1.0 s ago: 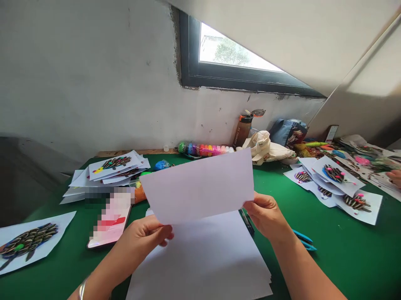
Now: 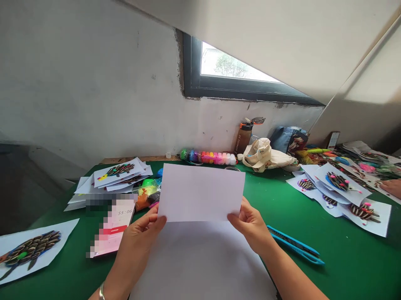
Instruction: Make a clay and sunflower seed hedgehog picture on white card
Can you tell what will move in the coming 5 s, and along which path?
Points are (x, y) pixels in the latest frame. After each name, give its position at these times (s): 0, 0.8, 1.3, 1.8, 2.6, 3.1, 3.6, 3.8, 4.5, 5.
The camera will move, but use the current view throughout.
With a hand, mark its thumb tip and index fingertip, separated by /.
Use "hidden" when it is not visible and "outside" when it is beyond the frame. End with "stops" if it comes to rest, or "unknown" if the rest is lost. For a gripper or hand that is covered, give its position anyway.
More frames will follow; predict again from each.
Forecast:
folded white paper sheet: (201, 193) (199, 198) (196, 201) (193, 205) (194, 210) (197, 219) (200, 220) (200, 221) stops
left hand: (167, 215)/(167, 217) (176, 228)/(167, 246) (174, 222)/(177, 217) (173, 220)/(172, 217) (177, 220)/(170, 204) (177, 224)/(178, 219) (177, 224)/(177, 229) (177, 224)/(178, 222) (179, 223)/(183, 216) (182, 230)/(188, 229)
right hand: (229, 214)/(225, 205) (232, 206)/(229, 203) (232, 215)/(221, 211) (228, 211)/(224, 215) (228, 212)/(221, 204) (228, 211)/(218, 210) (229, 206)/(226, 218) (231, 206)/(226, 215) (231, 206)/(223, 201) (234, 203)/(226, 200)

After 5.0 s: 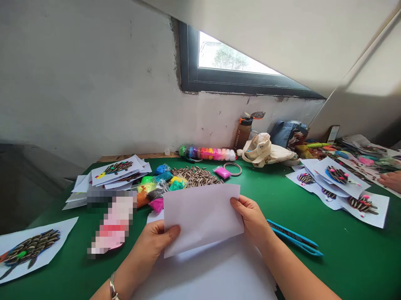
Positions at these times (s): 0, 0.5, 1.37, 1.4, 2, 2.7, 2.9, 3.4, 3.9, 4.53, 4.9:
folded white paper sheet: (202, 218) (203, 218) (204, 219) (205, 219) (209, 215) (210, 214) (212, 214) (189, 194) (189, 198) stops
left hand: (181, 227)/(187, 225) (185, 231)/(188, 229) (187, 236)/(188, 239) (187, 236)/(188, 240) (189, 238)/(184, 250) (193, 241)/(189, 249) (193, 244)/(186, 253) (176, 223)/(174, 232) (188, 231)/(186, 243) (191, 233)/(184, 254) (188, 233)/(180, 254)
right hand: (233, 199)/(225, 196) (233, 197)/(225, 200) (233, 198)/(231, 207) (233, 198)/(231, 207) (236, 197)/(236, 207) (239, 196)/(235, 203) (239, 195)/(236, 203) (236, 184)/(225, 188) (197, 219)/(195, 228) (219, 197)/(223, 208) (247, 182)/(248, 191)

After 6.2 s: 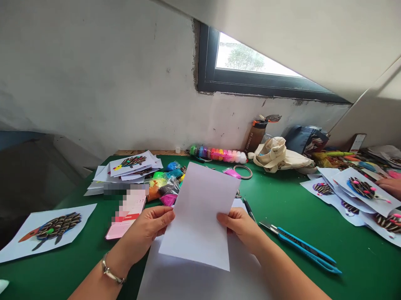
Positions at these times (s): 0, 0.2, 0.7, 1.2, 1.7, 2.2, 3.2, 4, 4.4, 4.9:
folded white paper sheet: (200, 216) (199, 225) (203, 240) (210, 224) (209, 233) (208, 235) (206, 235) (210, 233) stops
right hand: (218, 216)/(213, 223) (218, 221)/(211, 225) (231, 203)/(230, 211) (243, 224)/(246, 235) (242, 236)/(239, 220) (253, 254)/(236, 232) (243, 246)/(234, 230) (230, 184)/(226, 187) (280, 227)/(273, 220) (294, 243)/(289, 230)

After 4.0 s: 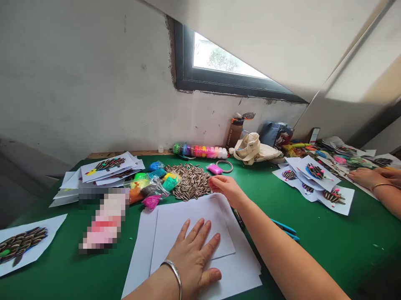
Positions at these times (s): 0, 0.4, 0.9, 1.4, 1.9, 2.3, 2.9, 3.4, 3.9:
folded white paper sheet: (190, 231) (190, 231) (190, 231) (190, 231) (190, 231) (193, 225) (192, 225) (198, 225) (198, 226)
blue utility knife: (281, 227) (267, 222) (267, 220) (261, 237) (259, 234) (256, 231) (252, 224) (262, 246) (265, 256)
right hand: (211, 179)/(208, 182) (254, 212)/(249, 207) (266, 224)/(262, 214) (263, 241)/(252, 226) (258, 237)/(248, 224) (254, 234)/(244, 221) (247, 225)/(235, 215) (264, 250)/(249, 236) (261, 257)/(247, 243)

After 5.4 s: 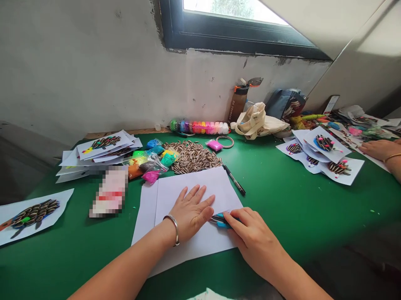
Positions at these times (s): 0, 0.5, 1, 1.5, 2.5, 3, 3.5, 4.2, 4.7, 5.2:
folded white paper sheet: hidden (197, 197) (196, 197) (195, 197) (192, 198) (193, 198) (192, 198) (193, 199) (191, 200) (185, 191)
blue utility knife: (232, 223) (227, 227) (216, 230) (213, 233) (196, 234) (192, 235) (189, 236) (248, 241) (261, 186) (262, 188)
right hand: (233, 227)/(222, 217) (227, 230)/(215, 219) (217, 233)/(204, 221) (214, 237)/(202, 225) (199, 237)/(186, 225) (195, 237)/(183, 224) (192, 239)/(180, 224) (253, 246)/(238, 233) (251, 184)/(250, 177) (222, 159)/(213, 163)

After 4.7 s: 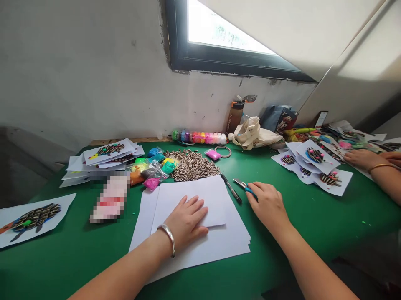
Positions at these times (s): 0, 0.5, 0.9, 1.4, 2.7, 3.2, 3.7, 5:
folded white paper sheet: (189, 206) (184, 197) (181, 197) (183, 200) (185, 210) (186, 203) (191, 217) (192, 226)
left hand: (207, 228)/(209, 211) (186, 209)/(191, 205) (183, 207)/(188, 204) (187, 221)/(191, 227) unknown
right hand: (247, 191)/(246, 185) (219, 167)/(211, 170) (215, 184)/(207, 188) (213, 196)/(209, 201) (178, 184)/(172, 190) (211, 208)/(205, 199) (212, 238)/(208, 241) (198, 196)/(195, 201)

